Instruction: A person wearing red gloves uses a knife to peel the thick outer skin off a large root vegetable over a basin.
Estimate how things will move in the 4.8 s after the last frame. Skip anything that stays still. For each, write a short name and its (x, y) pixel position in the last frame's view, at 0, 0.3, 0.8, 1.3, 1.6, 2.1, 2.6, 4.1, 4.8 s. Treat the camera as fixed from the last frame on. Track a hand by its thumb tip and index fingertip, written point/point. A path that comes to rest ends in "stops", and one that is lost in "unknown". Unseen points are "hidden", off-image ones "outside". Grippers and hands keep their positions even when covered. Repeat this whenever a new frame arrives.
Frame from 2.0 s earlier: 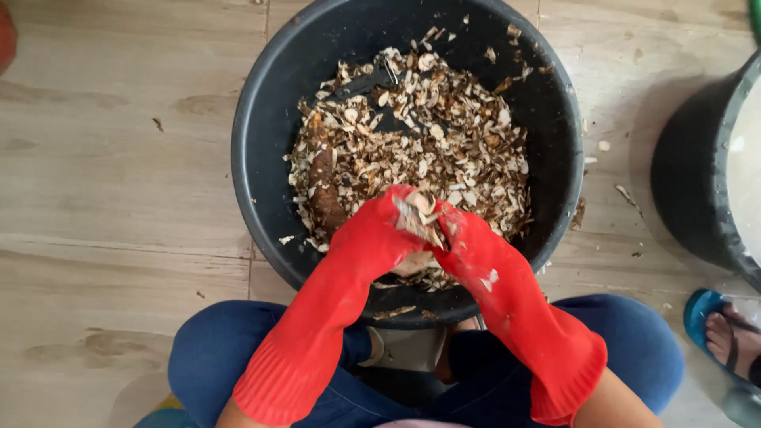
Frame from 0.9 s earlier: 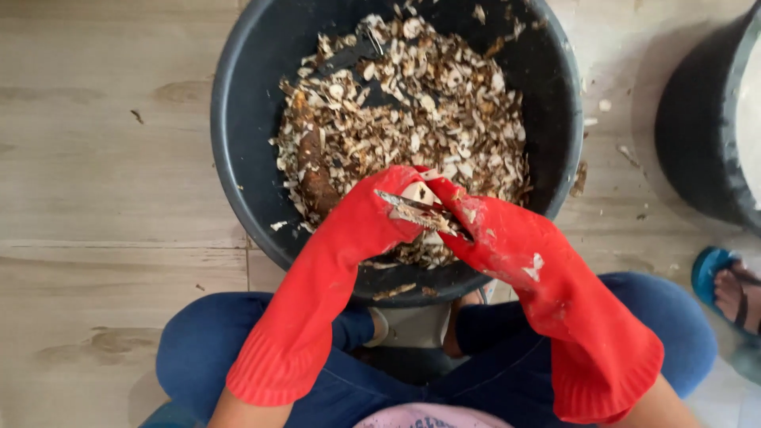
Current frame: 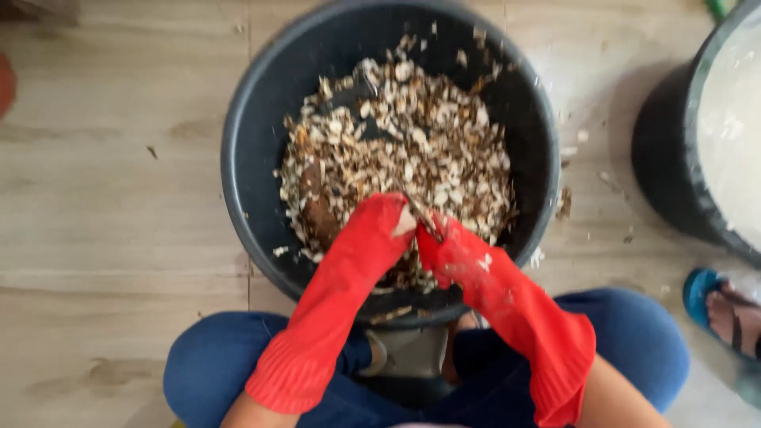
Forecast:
peeled white cassava root: (405, 220) (395, 207) (401, 215) (410, 229) (408, 220) (394, 207) (398, 215) (396, 210) (407, 203)
yellow-handled peeler knife: (426, 220) (437, 210) (425, 235) (425, 235) (433, 204) (449, 232) (462, 248) (455, 246) (466, 219)
left hand: (407, 223)/(402, 226) (408, 211)/(405, 211) (414, 237)/(409, 212) (418, 244)/(416, 228) (419, 233)/(412, 227) (406, 223)/(400, 199) (402, 227)/(406, 213) (395, 212)/(385, 225) (416, 221)/(415, 207)
right hand: (414, 250)/(415, 255) (426, 245)/(421, 238) (430, 247)/(409, 201) (446, 258)/(446, 244) (439, 219)/(439, 212) (456, 245)/(439, 220) (491, 267)/(466, 231) (488, 278)/(473, 238) (445, 244)/(436, 220)

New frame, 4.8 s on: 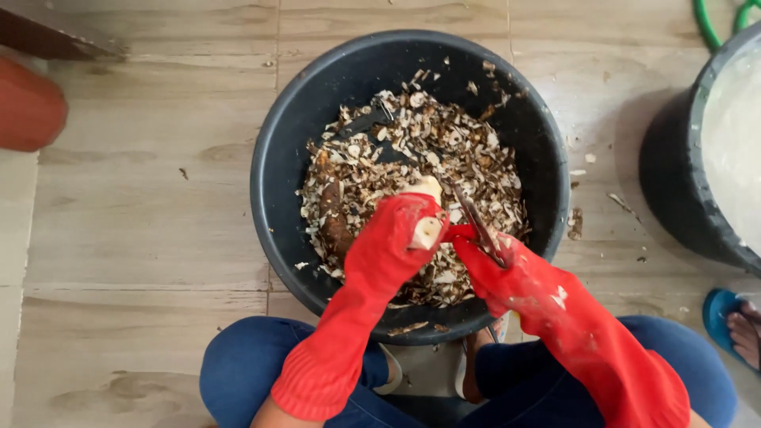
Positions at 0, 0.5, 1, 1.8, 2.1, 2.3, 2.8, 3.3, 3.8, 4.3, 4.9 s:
peeled white cassava root: (426, 214) (425, 215) (419, 226) (383, 256) (383, 244) (384, 223) (392, 231) (401, 225) (410, 241) (413, 243) (422, 224)
yellow-handled peeler knife: (482, 228) (451, 263) (433, 236) (492, 231) (460, 243) (425, 248) (474, 208) (473, 191) (459, 212) stops
left hand: (434, 231)/(433, 218) (427, 248)/(424, 214) (421, 234)/(419, 228) (391, 191)/(400, 193) (359, 174)/(376, 158) (367, 192)/(397, 176) (357, 180)/(417, 193) (377, 183)/(428, 203) (413, 202)/(446, 231) (408, 207)/(442, 234) (424, 192)/(449, 176)
right hand: (462, 252)/(452, 231) (490, 306)/(463, 255) (472, 280)/(455, 228) (457, 224)/(441, 213) (430, 240)/(424, 239) (405, 253)/(402, 242) (447, 220)/(444, 241) (446, 207)/(455, 239) (442, 229)/(465, 267) (461, 239)/(449, 268) (438, 236)/(441, 270)

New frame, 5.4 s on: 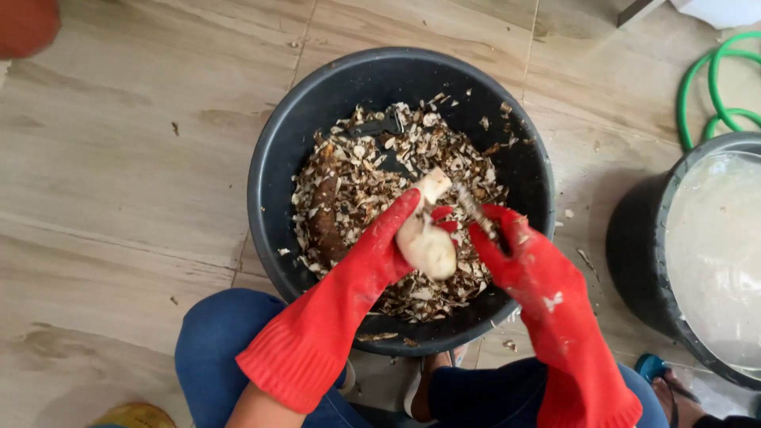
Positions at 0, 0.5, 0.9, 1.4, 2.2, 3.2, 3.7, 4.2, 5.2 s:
peeled white cassava root: (420, 226) (416, 227) (410, 226) (409, 201) (423, 220) (425, 232) (423, 230) (410, 223) (414, 222)
yellow-handled peeler knife: (478, 216) (456, 264) (430, 255) (434, 229) (434, 229) (436, 238) (428, 227) (437, 236) (432, 209)
left hand: (407, 190)/(441, 190) (411, 181)/(457, 183) (402, 183)/(458, 194) (382, 177)/(421, 169) (408, 181)/(447, 181) (411, 196)/(429, 193) (401, 201)/(420, 205) (387, 184)/(427, 191) (384, 189)/(423, 198)
right hand: (467, 234)/(477, 221) (443, 273)/(429, 248) (421, 258)/(418, 236) (430, 257)/(420, 228) (459, 254)/(441, 212) (432, 253)/(431, 225) (439, 240)/(441, 223) (434, 246)/(437, 217) (433, 241)/(435, 225)

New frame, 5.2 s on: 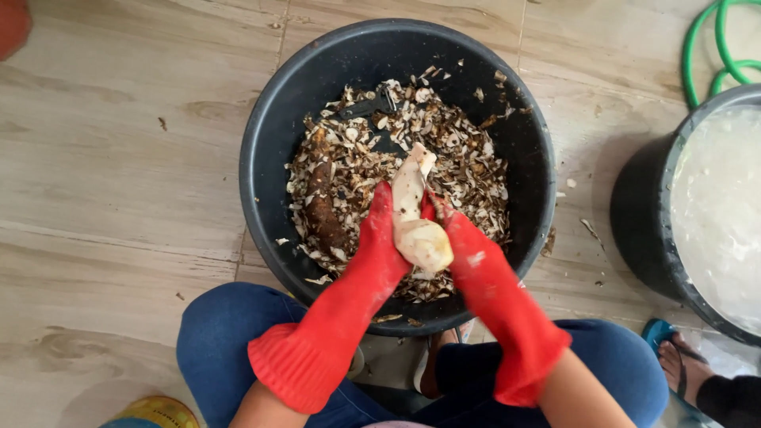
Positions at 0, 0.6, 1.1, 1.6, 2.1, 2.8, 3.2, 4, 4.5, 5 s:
peeled white cassava root: (413, 210) (417, 230) (422, 238) (426, 238) (426, 218) (425, 227) (424, 240) (426, 214) (431, 233) (426, 225)
yellow-handled peeler knife: (432, 196) (460, 232) (460, 248) (451, 256) (481, 220) (476, 229) (466, 243) (473, 216) (468, 231) (454, 240)
left hand: (379, 179)/(421, 186) (421, 180)/(449, 196) (433, 186)/(470, 206) (433, 192)/(461, 211) (422, 170)/(466, 190) (432, 181)/(480, 177) (451, 195)/(492, 210) (424, 186)/(462, 172) (427, 187)/(465, 180) (417, 184)/(454, 174)
right hand: (435, 228)/(436, 212) (448, 267)/(440, 275) (440, 271)/(455, 312) (453, 282)/(460, 305) (480, 251)/(475, 269) (451, 245)/(458, 290) (439, 275)/(447, 312) (457, 228)/(476, 261) (463, 270)/(457, 283) (456, 275)/(439, 278)

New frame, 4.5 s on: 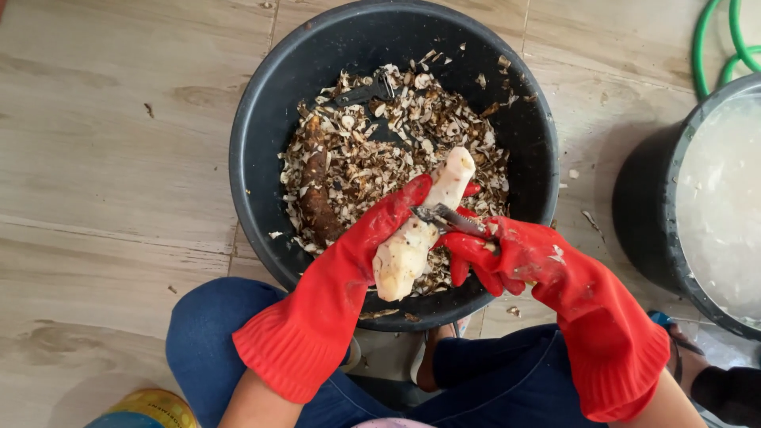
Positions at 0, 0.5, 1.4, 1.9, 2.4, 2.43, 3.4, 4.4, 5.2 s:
peeled white cassava root: (423, 225) (419, 217) (422, 225) (422, 225) (425, 211) (425, 212) (424, 218) (424, 202) (443, 226)
yellow-handled peeler knife: (463, 224) (448, 233) (465, 221) (465, 220) (480, 191) (479, 193) (462, 206) (483, 180) (459, 161)
left hand: (419, 176)/(460, 168) (408, 174)/(449, 162) (426, 177)/(456, 158) (422, 195)/(449, 189) (409, 183)/(432, 187) (412, 182)/(435, 184) (420, 180)/(437, 168) (436, 193)/(426, 159) (458, 218)/(433, 178)
right hand: (456, 265)/(450, 278) (450, 270)/(431, 272) (456, 242)/(443, 252) (447, 252)/(455, 284) (475, 210)/(469, 233) (472, 211)/(469, 234) (447, 229)/(453, 262) (490, 199)/(484, 180) (466, 199)/(481, 162)

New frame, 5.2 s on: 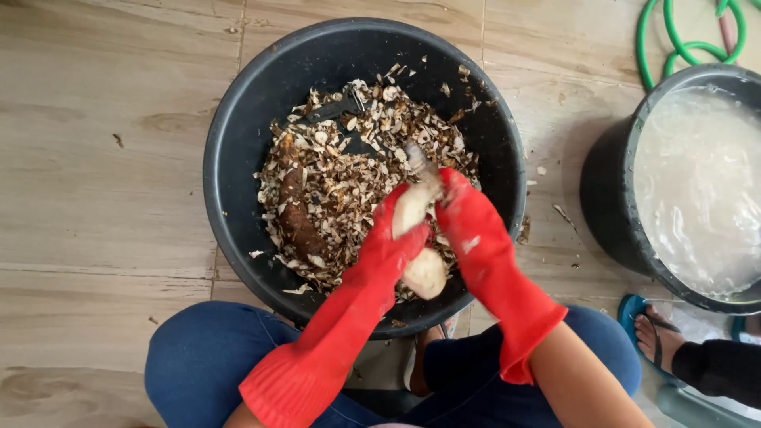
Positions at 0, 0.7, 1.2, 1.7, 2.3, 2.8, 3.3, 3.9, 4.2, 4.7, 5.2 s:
peeled white cassava root: (415, 233) (411, 229) (428, 231) (406, 222) (411, 212) (398, 204) (422, 212) (405, 203) (401, 196) (357, 211) (347, 207)
yellow-handled peeler knife: (426, 170) (426, 194) (450, 170) (423, 197) (437, 182) (420, 199) (454, 164) (407, 202) (463, 164) (440, 239) (413, 215)
left hand: (428, 223)/(402, 188) (424, 223)/(401, 187) (442, 232)/(415, 189) (421, 217)/(406, 180) (413, 220)/(402, 175) (403, 212)/(391, 178) (420, 229)/(404, 186) (402, 220)/(384, 181) (405, 212)/(387, 166) (318, 174)/(373, 166) (360, 200)/(356, 185)
right hand: (435, 205)/(446, 169) (427, 204)/(436, 169) (437, 191)/(433, 177) (449, 221)/(444, 147) (434, 196)/(446, 181) (429, 217)/(439, 165) (459, 180)/(463, 154) (422, 226)/(444, 179) (466, 169)/(471, 193) (423, 218)/(395, 225) (417, 230)/(413, 191)

